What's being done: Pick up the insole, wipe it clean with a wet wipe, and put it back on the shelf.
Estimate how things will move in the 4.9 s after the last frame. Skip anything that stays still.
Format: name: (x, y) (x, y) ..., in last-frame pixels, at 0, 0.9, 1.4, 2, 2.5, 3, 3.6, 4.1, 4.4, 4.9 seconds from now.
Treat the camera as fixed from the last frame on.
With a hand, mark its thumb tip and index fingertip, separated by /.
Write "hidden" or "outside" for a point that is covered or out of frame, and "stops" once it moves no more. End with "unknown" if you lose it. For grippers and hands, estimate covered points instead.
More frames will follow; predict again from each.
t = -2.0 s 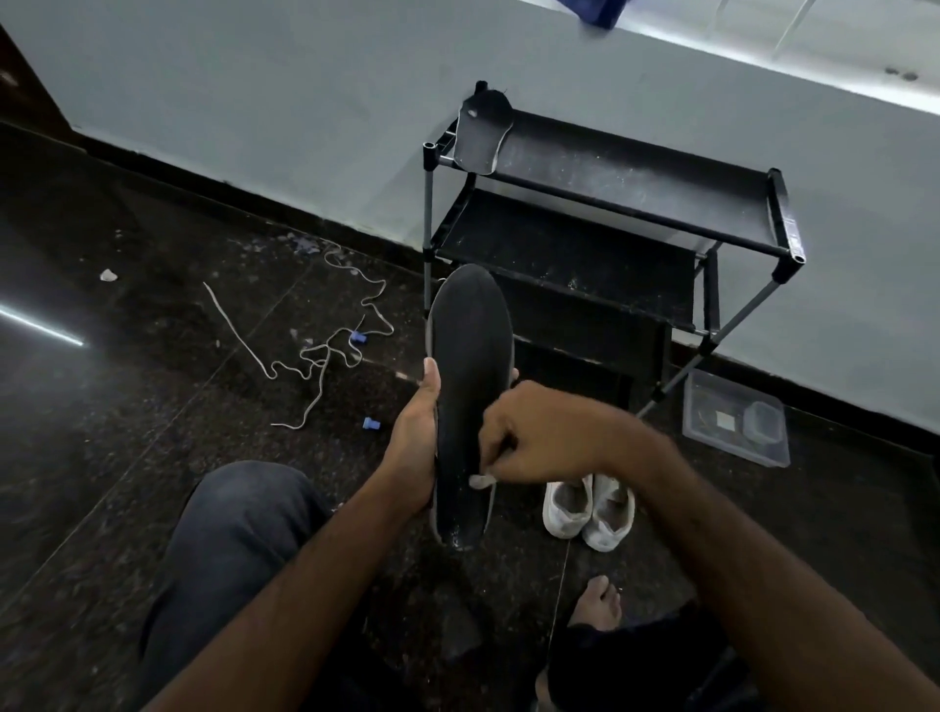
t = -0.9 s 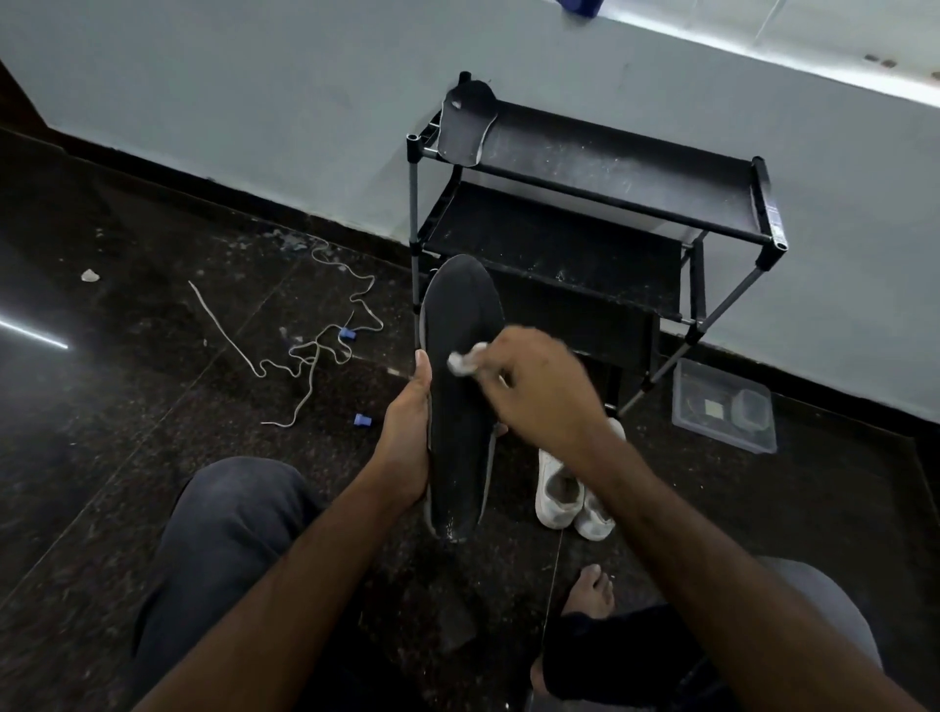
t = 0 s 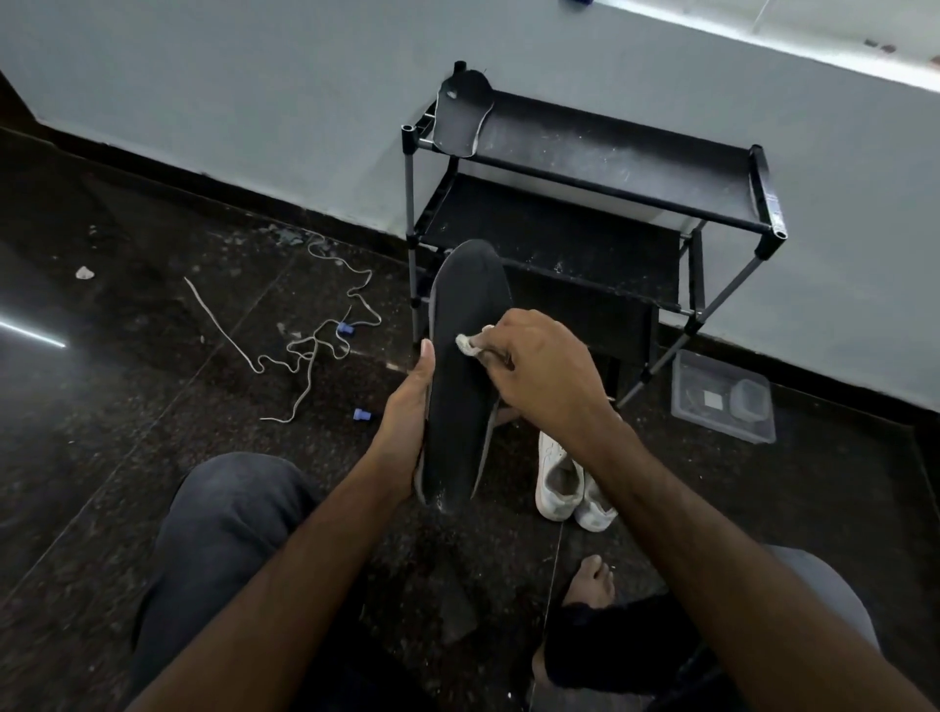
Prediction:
black insole: (463, 373) (452, 339) (445, 338) (446, 337) (440, 338) (450, 330) (460, 334) (456, 328) (438, 320) (441, 317)
white wet wipe: (473, 342) (477, 463) (474, 422) (444, 421) (456, 519) (432, 414) (470, 474) (463, 393) (491, 459) (474, 428)
left hand: (432, 348)/(489, 353) (417, 345)/(488, 350) (408, 342)/(478, 344) (412, 346)/(479, 351) (404, 342)/(476, 346) (410, 344)/(473, 351) (420, 344)/(489, 351) (430, 351)/(487, 361) (407, 342)/(473, 341) (409, 340)/(488, 344)
right hand: (482, 347)/(469, 338) (492, 451)/(474, 452) (495, 416)/(475, 416) (459, 436)/(440, 433) (462, 500)/(448, 507) (440, 432)/(422, 423) (496, 462)/(474, 471) (474, 403)/(458, 390) (504, 445)/(487, 448) (490, 429)/(469, 422)

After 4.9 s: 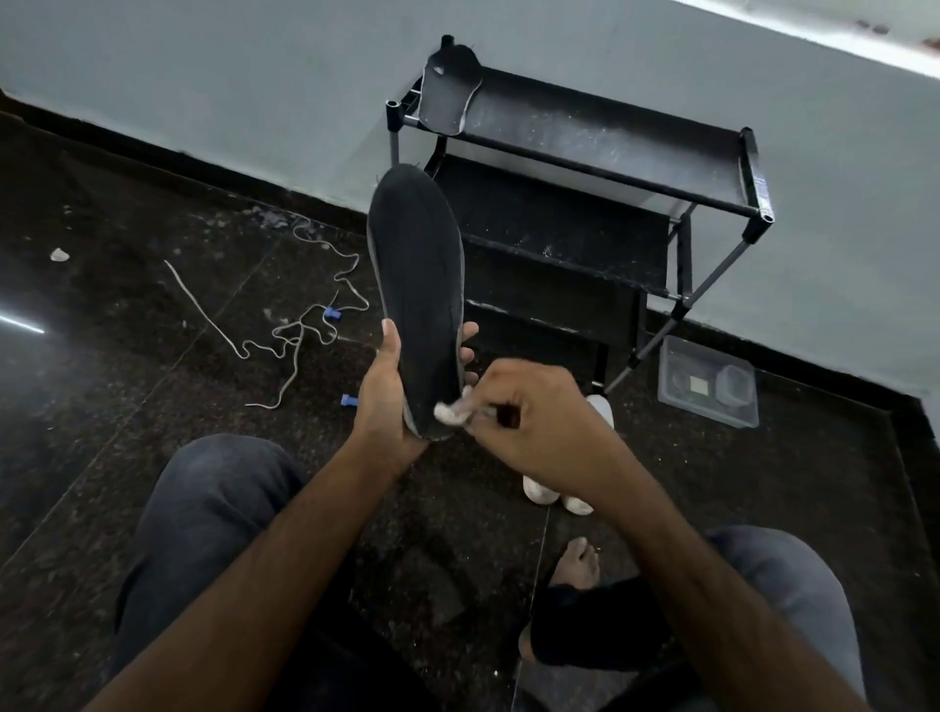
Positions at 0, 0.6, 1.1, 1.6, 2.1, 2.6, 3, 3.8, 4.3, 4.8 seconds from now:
black insole: (421, 299) (416, 292) (407, 300) (406, 281) (404, 289) (403, 288) (416, 295) (430, 300) (441, 312) (444, 309)
white wet wipe: (454, 411) (429, 419) (421, 498) (441, 498) (413, 468) (420, 474) (431, 448) (496, 273) (494, 265) (493, 284)
left hand: (390, 324)/(470, 327) (386, 324)/(463, 327) (379, 321)/(454, 320) (378, 315)/(447, 313) (377, 321)/(446, 321) (374, 322)/(443, 320) (386, 324)/(452, 327) (407, 322)/(443, 319) (413, 328)/(451, 326) (415, 328)/(458, 326)
right hand: (470, 412)/(449, 405) (442, 442)/(423, 438) (443, 486)/(423, 490) (439, 493)/(443, 499) (440, 470)/(415, 468) (455, 459)/(426, 453) (451, 443)/(429, 439) (509, 288)/(500, 279) (504, 283)/(498, 278) (504, 294)/(494, 287)

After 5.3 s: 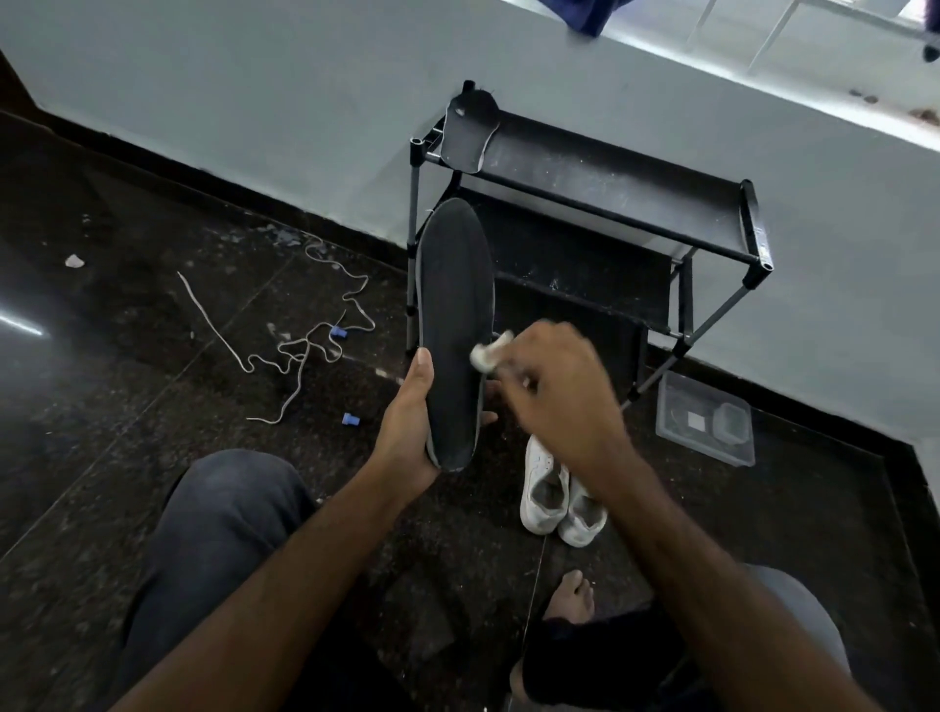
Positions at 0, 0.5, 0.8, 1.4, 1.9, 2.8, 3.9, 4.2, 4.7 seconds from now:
black insole: (455, 332) (442, 321) (435, 318) (474, 357) (467, 380) (461, 383) (524, 156) (519, 137) (548, 73)
white wet wipe: (489, 352) (463, 431) (466, 430) (481, 330) (489, 294) (482, 276) (556, 140) (540, 138) (619, 154)
left hand: (425, 354)/(467, 359) (409, 351)/(466, 353) (399, 349)/(460, 348) (446, 366)/(477, 352) (430, 350)/(504, 375) (426, 342)/(506, 379) (515, 153)/(510, 136) (507, 146)/(508, 115) (558, 118)/(576, 105)
right hand: (505, 368)/(494, 359) (479, 449)/(466, 441) (479, 446)/(470, 444) (496, 343)/(487, 330) (502, 311)/(495, 305) (502, 278)/(495, 284) (565, 132)/(561, 127) (551, 128)/(547, 121) (635, 139)/(633, 128)

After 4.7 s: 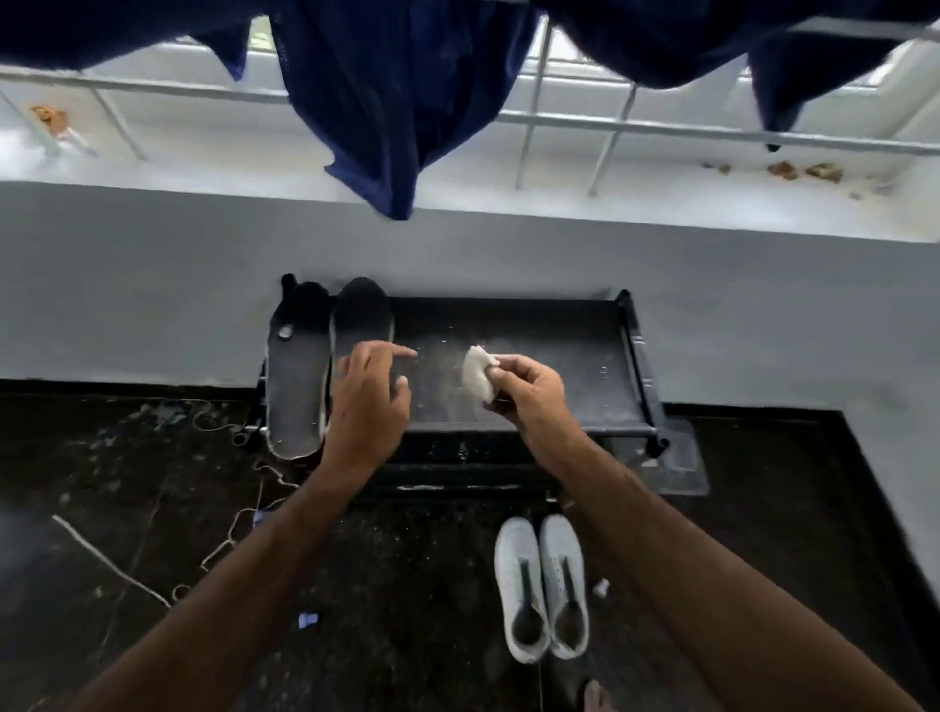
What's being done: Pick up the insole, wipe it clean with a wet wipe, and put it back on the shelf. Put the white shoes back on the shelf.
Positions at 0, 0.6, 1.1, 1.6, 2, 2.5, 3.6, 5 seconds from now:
white wet wipe: (477, 373) (766, 467) (703, 451) (679, 453) stops
white sneaker: (520, 587) (520, 587) (520, 587) (520, 587) (520, 587) (517, 577) (549, 596) (491, 356)
left hand: (392, 383)/(408, 356) (765, 503)/(785, 500) (684, 479)/(682, 460) (666, 498)/(659, 478) (594, 596)/(599, 582) (507, 640)/(499, 609) (548, 652)/(541, 601) (479, 387)/(473, 361)
right hand: (487, 376)/(480, 368) (790, 466)/(785, 461) (714, 457)/(715, 454) (718, 480)/(710, 474) (685, 586)/(677, 577) (552, 642)/(557, 615) (586, 677)/(577, 638) (530, 388)/(514, 375)

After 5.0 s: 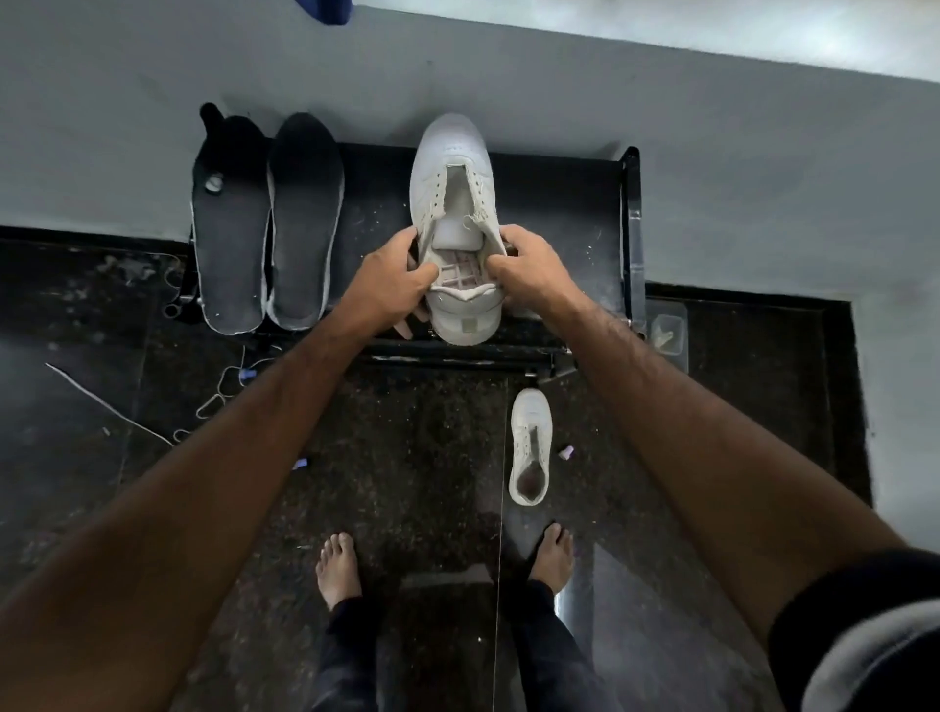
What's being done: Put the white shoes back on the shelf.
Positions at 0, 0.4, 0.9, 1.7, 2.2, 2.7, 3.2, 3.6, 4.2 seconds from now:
white sneaker: (530, 446) (530, 446) (530, 446) (528, 439) (589, 475) (709, 450) (629, 255) (599, 231) (594, 234)
left hand: (433, 266)/(431, 233) (436, 247)/(420, 235) (503, 463)/(516, 470) (518, 478)/(510, 462) (559, 506)/(563, 492) (683, 488)/(691, 478) (445, 289)/(448, 269) (465, 250)/(432, 216) (453, 258)/(403, 218)
right hand: (493, 271)/(478, 253) (499, 257)/(481, 232) (652, 453)/(642, 443) (537, 487)/(549, 467) (591, 527)/(610, 493) (744, 565)/(746, 474) (662, 327)/(650, 280) (603, 259)/(624, 245) (591, 262)/(628, 244)

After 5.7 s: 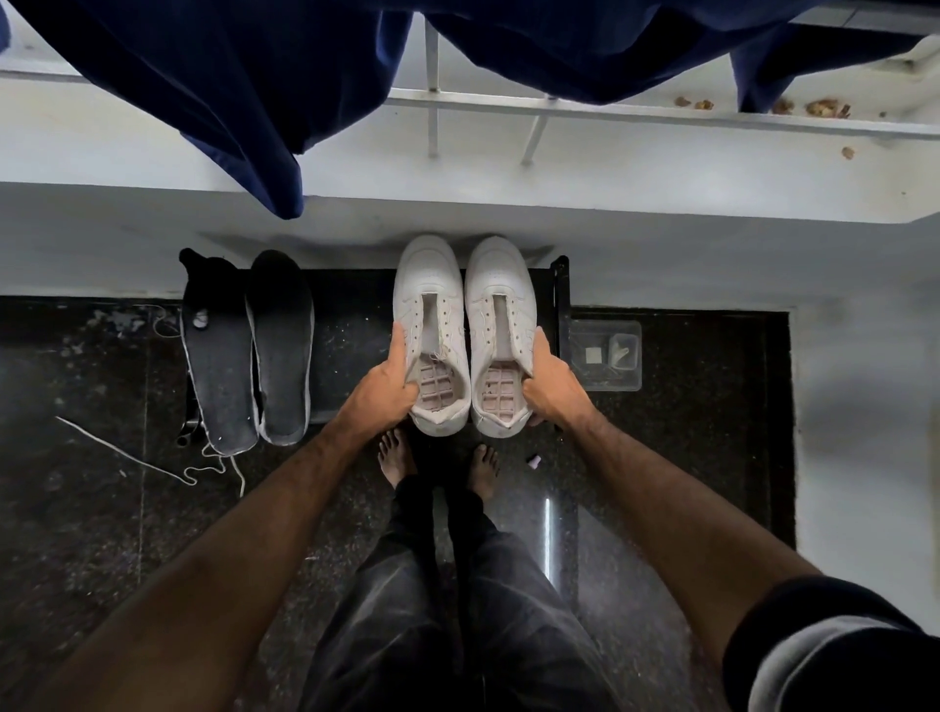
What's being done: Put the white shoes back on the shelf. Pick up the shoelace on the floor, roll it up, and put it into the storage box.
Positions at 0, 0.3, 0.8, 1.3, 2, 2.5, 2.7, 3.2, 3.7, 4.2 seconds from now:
white shoelace: (194, 471) (194, 471) (194, 471) (194, 471) (194, 471) (194, 471) (214, 473) (120, 511) outside outside
left hand: (412, 383)/(395, 320) (420, 379)/(398, 338) (336, 493)/(319, 441) (104, 701)/(89, 655) (141, 581)/(128, 560) (232, 531)/(227, 512) (230, 520)/(228, 514) (158, 538)/(158, 523) outside outside
right hand: (525, 380)/(528, 335) (506, 376)/(530, 338) (413, 449)/(414, 376) (176, 624)/(150, 565) (190, 539)/(184, 509) (256, 513)/(239, 506) (250, 507)/(242, 505) (152, 532)/(149, 528) outside outside

